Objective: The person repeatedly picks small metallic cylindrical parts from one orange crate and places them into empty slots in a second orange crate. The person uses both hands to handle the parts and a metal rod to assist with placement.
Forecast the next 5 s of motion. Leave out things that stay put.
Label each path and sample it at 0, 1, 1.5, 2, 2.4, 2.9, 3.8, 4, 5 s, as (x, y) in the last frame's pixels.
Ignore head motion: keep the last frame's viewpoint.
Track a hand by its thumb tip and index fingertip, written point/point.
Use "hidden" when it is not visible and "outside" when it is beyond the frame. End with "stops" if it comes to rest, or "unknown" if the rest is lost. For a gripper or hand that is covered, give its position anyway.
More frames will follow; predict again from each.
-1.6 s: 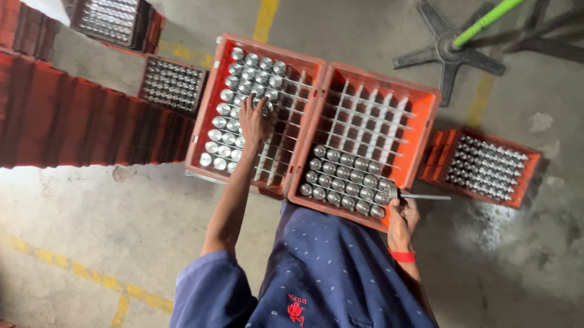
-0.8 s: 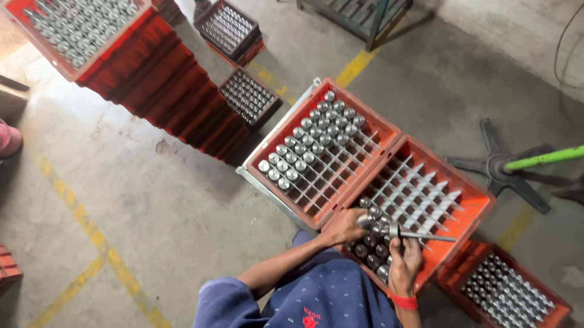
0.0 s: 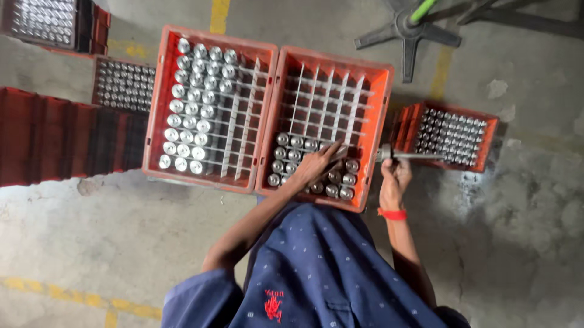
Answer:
metal rod tool with round head: (400, 155) (368, 173) (354, 169) (362, 178) (342, 159) (345, 159) (368, 155) (361, 161) (357, 175)
shiny metal cylinder: (338, 151) (353, 152) stops
shiny metal cylinder: (226, 87) (226, 87) (252, 75) (249, 72) (290, 154) (290, 164) (290, 144) (285, 126) (284, 125)
shiny metal cylinder: (229, 71) (229, 71) (229, 71) (229, 71) (229, 71) (229, 71) (229, 71) (229, 71) (214, 93)
left hand: (334, 166)/(337, 139) (229, 86)/(216, 78) (249, 83)/(244, 67) (259, 79)/(245, 62) (301, 157)/(294, 151) (315, 174)/(303, 173) (289, 152)/(282, 131) (278, 139)/(289, 120) (228, 102)/(220, 88)
right hand: (383, 161)/(389, 153) (352, 179)/(356, 170) (334, 179)/(341, 168) (343, 186)/(348, 174) (324, 172)/(329, 158) (327, 173)/(331, 158) (352, 166)/(355, 157) (345, 168)/(347, 160) (338, 180)/(338, 172)

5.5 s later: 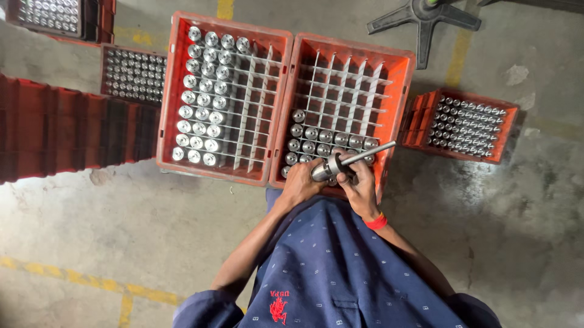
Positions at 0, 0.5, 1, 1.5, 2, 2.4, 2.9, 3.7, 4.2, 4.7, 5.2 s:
metal rod tool with round head: (354, 158) (398, 143) (389, 168) (383, 175) (353, 148) (368, 157) (384, 153) (376, 162) (360, 167) (362, 161) (405, 154)
shiny metal cylinder: (320, 172) (312, 131) (314, 119) stops
shiny metal cylinder: (243, 44) (243, 44) (243, 44) (240, 44) (310, 161) (329, 172) (332, 166) (329, 122) stops
shiny metal cylinder: (211, 145) (211, 145) (211, 145) (211, 145) (211, 145) (211, 145) (211, 145) (213, 145) (192, 144) (328, 174) (339, 146)
left hand: (326, 182)/(324, 168) (316, 143)/(311, 121) (242, 74)/(245, 54) (249, 48)/(232, 30) (314, 167)/(310, 152) (327, 181)/(327, 163) (341, 176)/(332, 157) (212, 149)/(202, 136) (200, 156)/(191, 137) (332, 182)/(330, 168) (345, 158)/(334, 136)
right hand: (338, 175)/(340, 157) (377, 152)/(381, 142) (373, 172)/(375, 163) (365, 180)/(367, 171) (334, 164)/(338, 149) (347, 172)/(350, 156) (369, 163)/(369, 153) (359, 170)/(363, 159) (342, 176)/(345, 163) (344, 176)/(347, 160) (385, 161)/(389, 152)

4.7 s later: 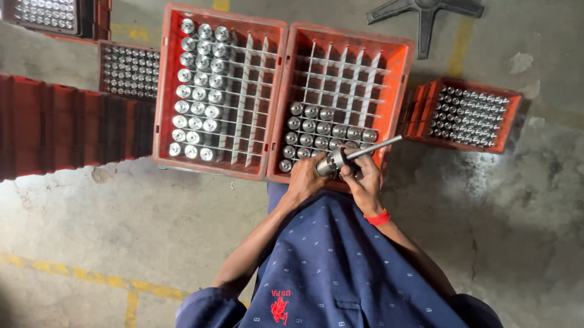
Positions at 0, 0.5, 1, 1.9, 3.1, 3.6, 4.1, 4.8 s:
metal rod tool with round head: (360, 152) (405, 144) (392, 157) (357, 149) (398, 155) (371, 153) (353, 147) (416, 146)
shiny metal cylinder: (326, 167) (337, 138) (342, 116) stops
shiny metal cylinder: (206, 154) (206, 154) (206, 154) (283, 133) (357, 119) stops
shiny metal cylinder: (210, 125) (210, 125) (210, 125) (210, 125) (210, 125) (209, 128) (296, 153) (354, 137)
left hand: (330, 175)/(328, 160) (343, 150)/(332, 128) (281, 144)/(285, 132) (295, 136)/(290, 131) (321, 139)/(330, 125) (217, 132)/(201, 122) (301, 158)/(297, 139) (353, 152)/(350, 130)
right hand: (342, 168)/(344, 151) (384, 152)/(388, 143) (374, 164)/(376, 157) (341, 162)/(345, 146) (380, 160)/(384, 151) (354, 162)/(358, 151) (336, 162)/(339, 148) (395, 153)/(400, 145)

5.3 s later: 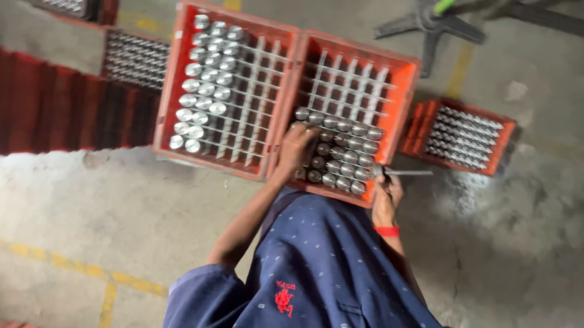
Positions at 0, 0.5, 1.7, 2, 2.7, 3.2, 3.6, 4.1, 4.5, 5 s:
metal rod tool with round head: (396, 172) (367, 164) (368, 171) (402, 153) (370, 166) (354, 163) (349, 157) (395, 150) (392, 165) (371, 168)
shiny metal cylinder: (217, 108) (214, 110) (334, 178) (319, 135) (305, 99) stops
shiny metal cylinder: (222, 93) (222, 93) (222, 93) (222, 93) (222, 94) (220, 115) (315, 172) (321, 140) (319, 104) (319, 104)
left hand: (310, 141)/(319, 129) (225, 112)/(207, 99) (335, 191)/(339, 179) (319, 153)/(315, 131) (227, 104)/(210, 85) (247, 116)/(236, 111) (318, 183)/(319, 165) (326, 154)/(315, 134) (296, 110)/(307, 95) (232, 86)/(216, 75)
right hand: (377, 176)/(383, 167) (349, 172)/(353, 162) (349, 187)/(352, 169) (380, 161)/(384, 151) (351, 172)/(357, 160) (334, 173)/(339, 160) (331, 174)/(333, 156) (375, 158)/(379, 149) (371, 171)/(377, 162) (352, 176)/(357, 166)

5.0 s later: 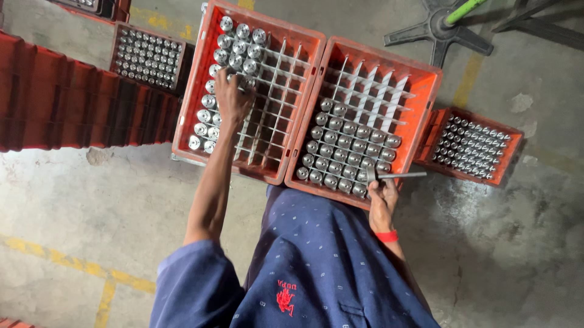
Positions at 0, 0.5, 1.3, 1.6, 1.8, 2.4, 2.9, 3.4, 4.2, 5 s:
metal rod tool with round head: (391, 176) (372, 159) (420, 169) (405, 176) (403, 182) (383, 178) (381, 176) (377, 161) (426, 159) (403, 181)
shiny metal cylinder: (245, 82) (316, 163) (346, 128) (353, 115) stops
shiny metal cylinder: (250, 66) (250, 66) (250, 66) (250, 66) (250, 66) (246, 65) (253, 66) (313, 135) (351, 133) (368, 118)
left hand: (254, 89)/(240, 77) (324, 168)/(321, 158) (340, 137)/(344, 113) (338, 121)/(351, 109) (278, 94)/(284, 81) (254, 61)/(246, 54) (264, 68)/(247, 55) (329, 142)/(322, 135) (358, 146)/(351, 123) (259, 57)/(249, 36)
right hand: (371, 183)/(376, 173) (351, 175)/(354, 157) (397, 178)/(403, 165) (384, 184)/(389, 173) (384, 189)/(388, 178) (363, 186)/(367, 175) (363, 186)/(367, 175) (357, 174)/(361, 158) (405, 165)/(408, 155) (384, 185)/(388, 177)

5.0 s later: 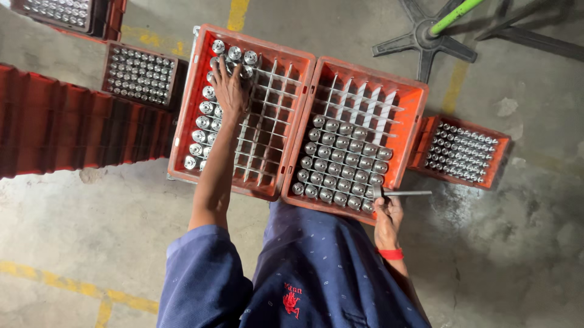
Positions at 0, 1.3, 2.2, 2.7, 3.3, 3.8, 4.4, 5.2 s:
metal rod tool with round head: (396, 193) (386, 182) (395, 194) (381, 196) (369, 179) (430, 178) (406, 192) (362, 183)
shiny metal cylinder: (245, 72) (347, 194) (374, 136) stops
shiny metal cylinder: (250, 57) (250, 57) (249, 58) (240, 73) (334, 187) (375, 153) (389, 141) (389, 141)
shiny metal cylinder: (207, 166) (207, 166) (207, 166) (207, 166) (207, 166) (207, 166) (207, 166) (233, 160)
left hand: (251, 78)/(241, 58) (356, 206)/(353, 192) (254, 66)/(243, 45) (249, 79)/(235, 66) (334, 195)/(334, 181) (376, 164)/(372, 141) (307, 166)/(311, 155) (259, 165)/(253, 166)
right hand: (378, 198)/(381, 189) (372, 193)/(373, 180) (376, 199)/(379, 190) (360, 201)/(367, 191) (353, 193)/(355, 174) (408, 182)/(412, 175) (386, 195)/(390, 186) (344, 197)/(347, 183)

